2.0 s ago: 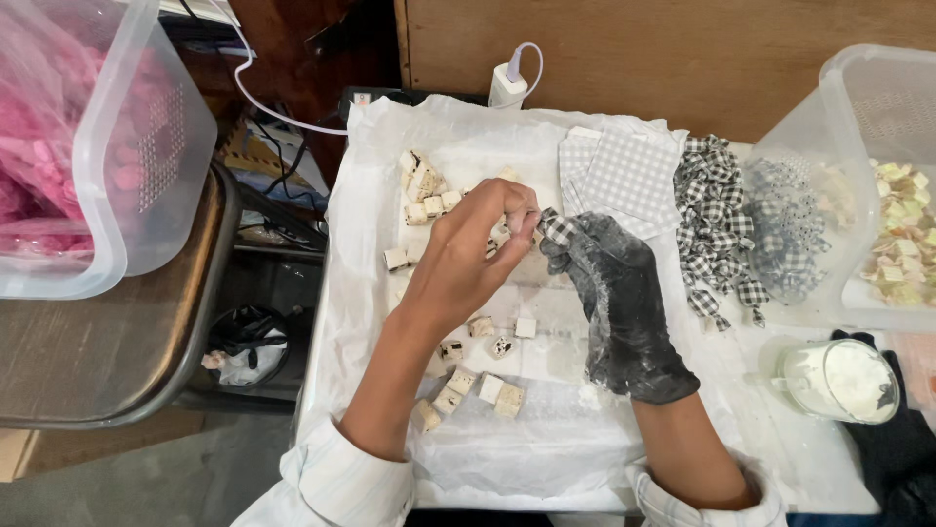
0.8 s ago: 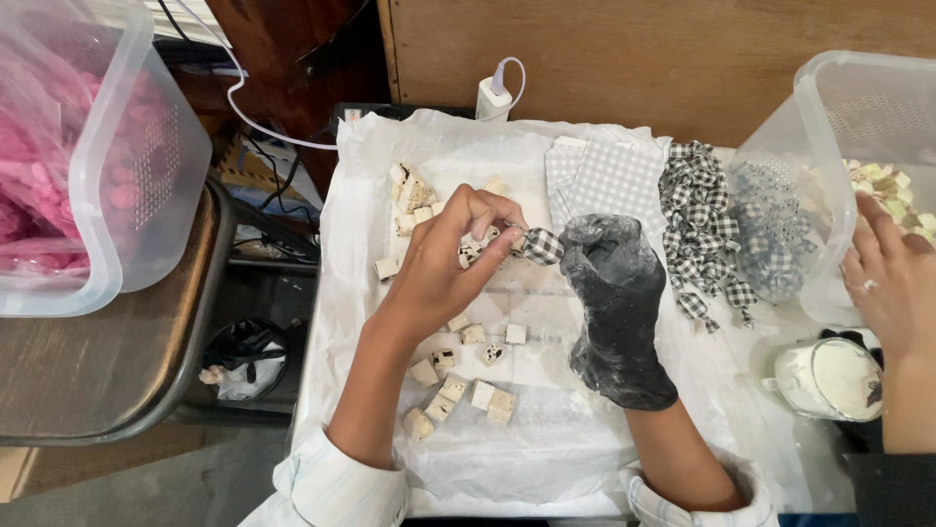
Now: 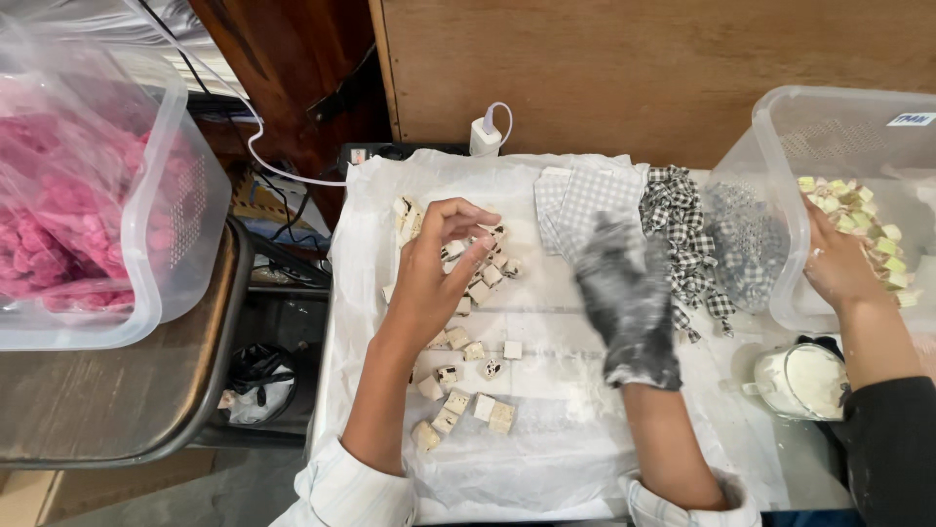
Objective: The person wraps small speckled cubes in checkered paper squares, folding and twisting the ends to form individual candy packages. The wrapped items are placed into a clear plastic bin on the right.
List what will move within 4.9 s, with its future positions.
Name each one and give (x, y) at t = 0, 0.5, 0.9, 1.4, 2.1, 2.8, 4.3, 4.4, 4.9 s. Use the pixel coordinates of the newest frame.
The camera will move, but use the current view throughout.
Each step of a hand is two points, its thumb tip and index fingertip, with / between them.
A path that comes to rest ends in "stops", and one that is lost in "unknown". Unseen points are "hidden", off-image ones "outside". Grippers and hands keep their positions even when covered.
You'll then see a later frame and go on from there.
checkered paper square: (597, 201) (596, 200) (581, 210) (528, 250) (528, 254) (521, 265) (461, 206) stops
checkered paper square: hidden hidden hidden hidden (532, 248) (528, 262) (577, 206) stops
left hand: (493, 241)/(475, 219) (484, 234)/(488, 224) (495, 241)/(501, 234) (526, 264)/(510, 259) (543, 289)/(527, 276) (526, 291)/(521, 275) (427, 212)/(449, 213) stops
right hand: (658, 237)/(643, 233) (571, 264)/(584, 214) (566, 256)/(569, 255) (542, 256)/(543, 245) (536, 279)/(544, 263) (552, 277)/(555, 269) (496, 341)/(495, 315) (494, 346)/(492, 318) (531, 349)/(530, 301)

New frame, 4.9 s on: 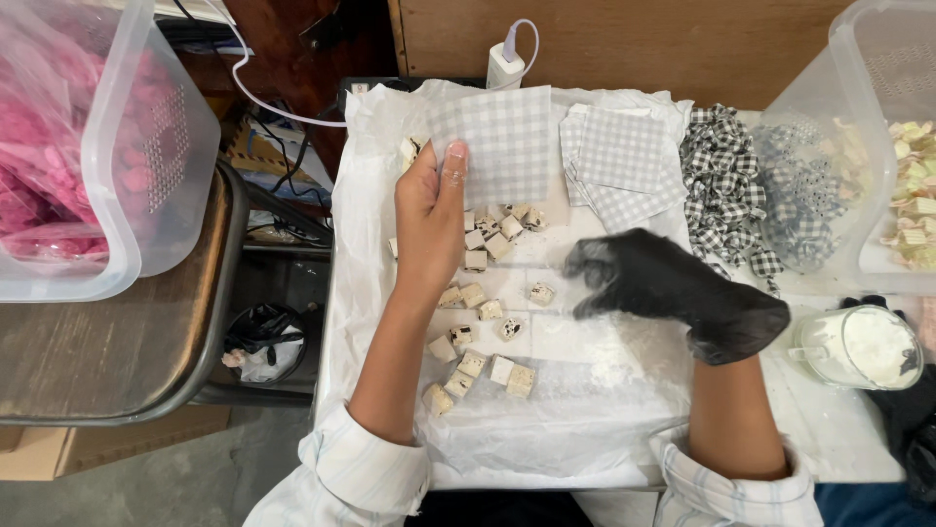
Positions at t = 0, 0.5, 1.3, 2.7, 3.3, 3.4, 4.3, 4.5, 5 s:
checkered paper square: (491, 148) (491, 148) (490, 150) (485, 147) (542, 183) (563, 189) (581, 204) stops
speckled white cube: (540, 294) (532, 298) (562, 282) (578, 239) (591, 209) (587, 217) (587, 219) (573, 219) (582, 202)
left hand: (450, 156)/(477, 161) (452, 150)/(479, 154) (454, 144)/(485, 147) (451, 145)/(477, 141) (512, 183)/(537, 192) (527, 197)/(550, 209) (523, 204)/(544, 225) (531, 207)/(546, 233) (532, 209)/(560, 216)
right hand: (564, 311)/(562, 260) (521, 299)/(503, 280) (551, 308)/(541, 266) (580, 231)/(580, 201) (560, 223)/(589, 191) (563, 234)/(595, 188) (565, 219)/(608, 189) (556, 223)/(599, 197) (601, 199)/(623, 186)

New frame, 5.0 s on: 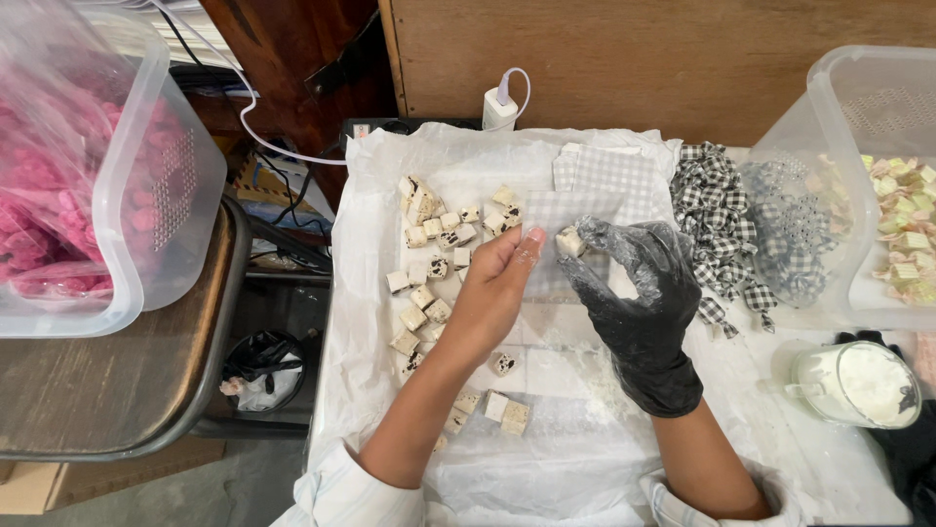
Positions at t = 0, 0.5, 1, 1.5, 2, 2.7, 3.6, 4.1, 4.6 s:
checkered paper square: (576, 246) (578, 246) (584, 249) (590, 251) (585, 252) (563, 246) (526, 201) (573, 244) (564, 245)
speckled white cube: (570, 242) (573, 245) (575, 246) (578, 250) hidden hidden (515, 207) (560, 246) (550, 259)
left hand: (525, 244)/(552, 251) (525, 246)/(551, 253) (535, 236)/(555, 238) (530, 261)/(534, 228) (564, 259)/(544, 217) (549, 252)/(527, 214) (505, 221)/(516, 205) (528, 246)/(545, 225) (512, 237)/(542, 235)
right hand: (588, 240)/(609, 227) (559, 251)/(598, 241) (560, 250)/(600, 244) (560, 260)/(607, 244) (573, 259)/(608, 249) (566, 252)/(587, 239) (554, 251)/(576, 230) (559, 265)/(588, 218) (566, 275)/(583, 234)

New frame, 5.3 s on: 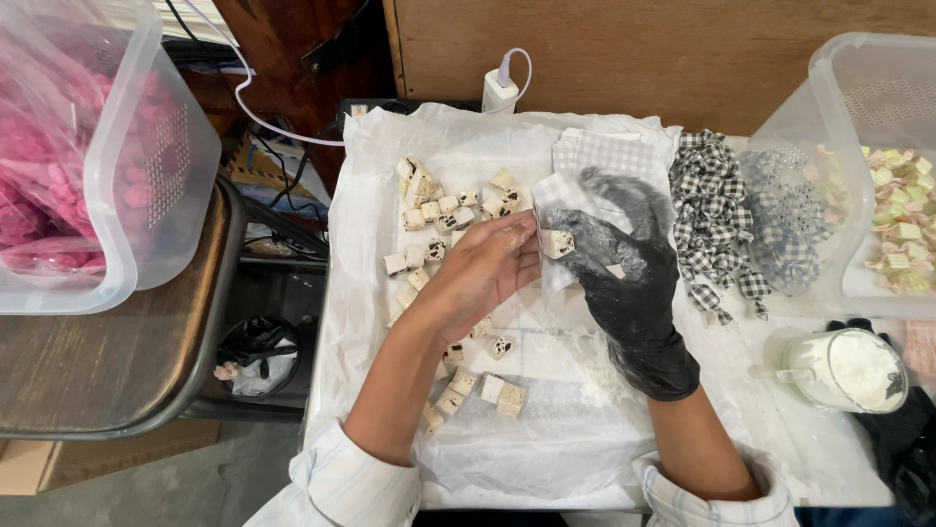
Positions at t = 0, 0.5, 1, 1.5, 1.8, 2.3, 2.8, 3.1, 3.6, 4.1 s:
checkered paper square: (570, 234) (561, 228) (565, 232) (569, 233) (569, 233) (576, 225) (563, 200) (556, 195) (551, 206) (549, 212)
speckled white cube: (557, 243) (560, 232) (558, 237) (563, 239) (565, 238) (566, 230) (547, 215) (549, 211) (547, 215) (554, 226)
left hand: (521, 228)/(553, 222) (505, 226)/(520, 226) (502, 222)/(517, 226) (513, 239)/(560, 230) (506, 240)/(528, 225) (555, 241)/(571, 218) (562, 236)/(559, 192) (569, 236)/(555, 196) (559, 246)/(545, 183) (549, 259)/(547, 235)
right hand: (567, 253)/(580, 222) (541, 252)/(576, 200) (554, 246)/(578, 199) (563, 238)/(582, 201) (564, 239)/(581, 207) (562, 241)/(594, 209) (585, 236)/(607, 194) (545, 237)/(583, 218) (561, 245)/(575, 236) (557, 247)/(576, 232)

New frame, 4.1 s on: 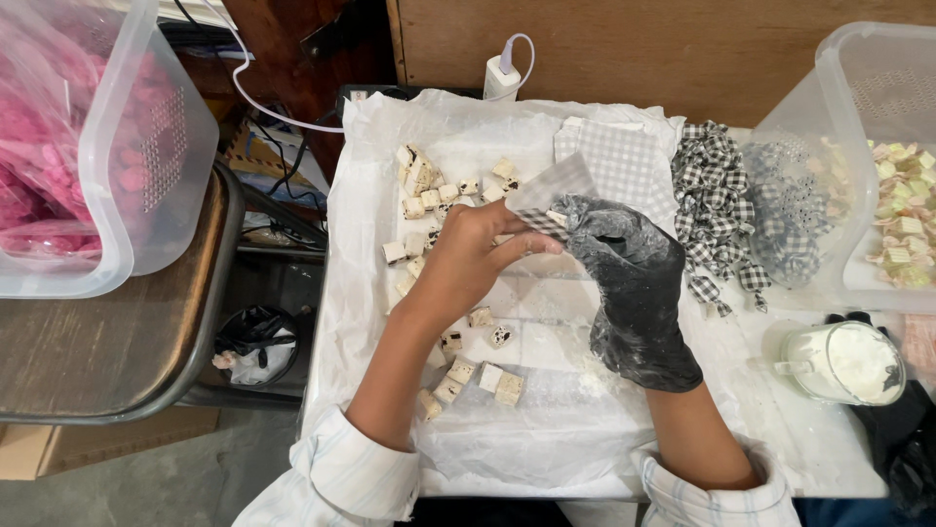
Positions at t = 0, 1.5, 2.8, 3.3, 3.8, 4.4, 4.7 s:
checkered paper square: (553, 202) (582, 193) (574, 215) (574, 201) (594, 205) (586, 214) (589, 213)
speckled white cube: (557, 217) (556, 203) hidden (561, 205) (566, 213) (576, 219) (574, 220)
left hand: (553, 249)/(551, 225) (544, 211)/(517, 147) (563, 231)/(529, 142) (549, 216)/(510, 150) (550, 217)/(510, 152) (580, 250)/(554, 167) (549, 214)/(569, 186)
right hand: (560, 238)/(580, 223) (572, 222)/(625, 195) (584, 222)/(587, 210) (576, 219)/(594, 198) (552, 227)/(597, 181) (575, 249)/(619, 228) (560, 225)/(608, 202)

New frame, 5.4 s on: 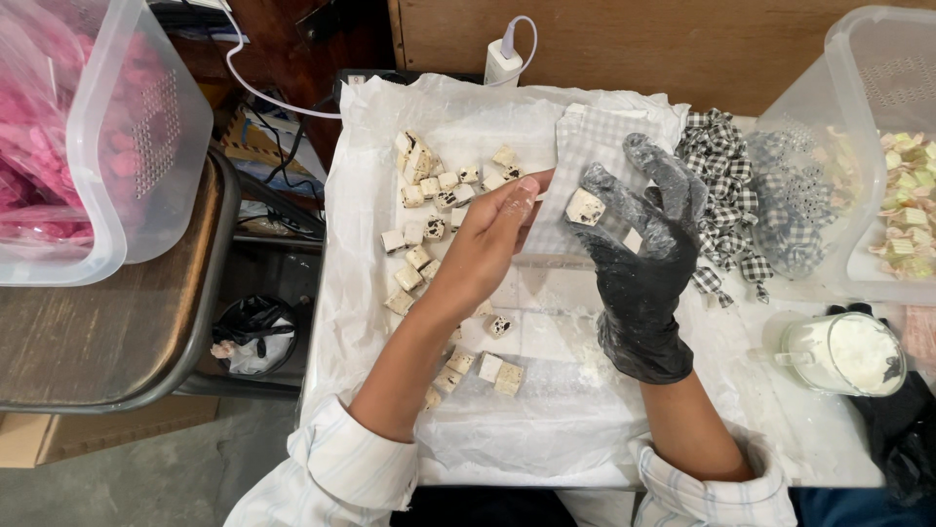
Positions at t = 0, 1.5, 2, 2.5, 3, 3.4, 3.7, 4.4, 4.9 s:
checkered paper square: (585, 209) (583, 191) (575, 210) (574, 212) (574, 207) (574, 207) (579, 205) (578, 208) (544, 182)
speckled white cube: (585, 208) (559, 193) (553, 213) (551, 219) (561, 215) (557, 215) (566, 209) (555, 199) (545, 190)
left hand: (525, 192)/(558, 183) (537, 194)/(536, 162) (536, 191)/(565, 201) (522, 194)/(550, 215) (523, 187)/(534, 224) (520, 187)/(533, 212) (518, 215)/(543, 167) (552, 217)/(531, 164) (536, 185)/(511, 142)
right hand: (557, 209)/(599, 167) (563, 214)/(593, 163) (557, 224)/(594, 179) (542, 225)/(580, 190) (553, 219)/(606, 187) (543, 228)/(581, 185) (563, 240)/(599, 196) (554, 227)/(580, 201) (558, 219)/(586, 192)

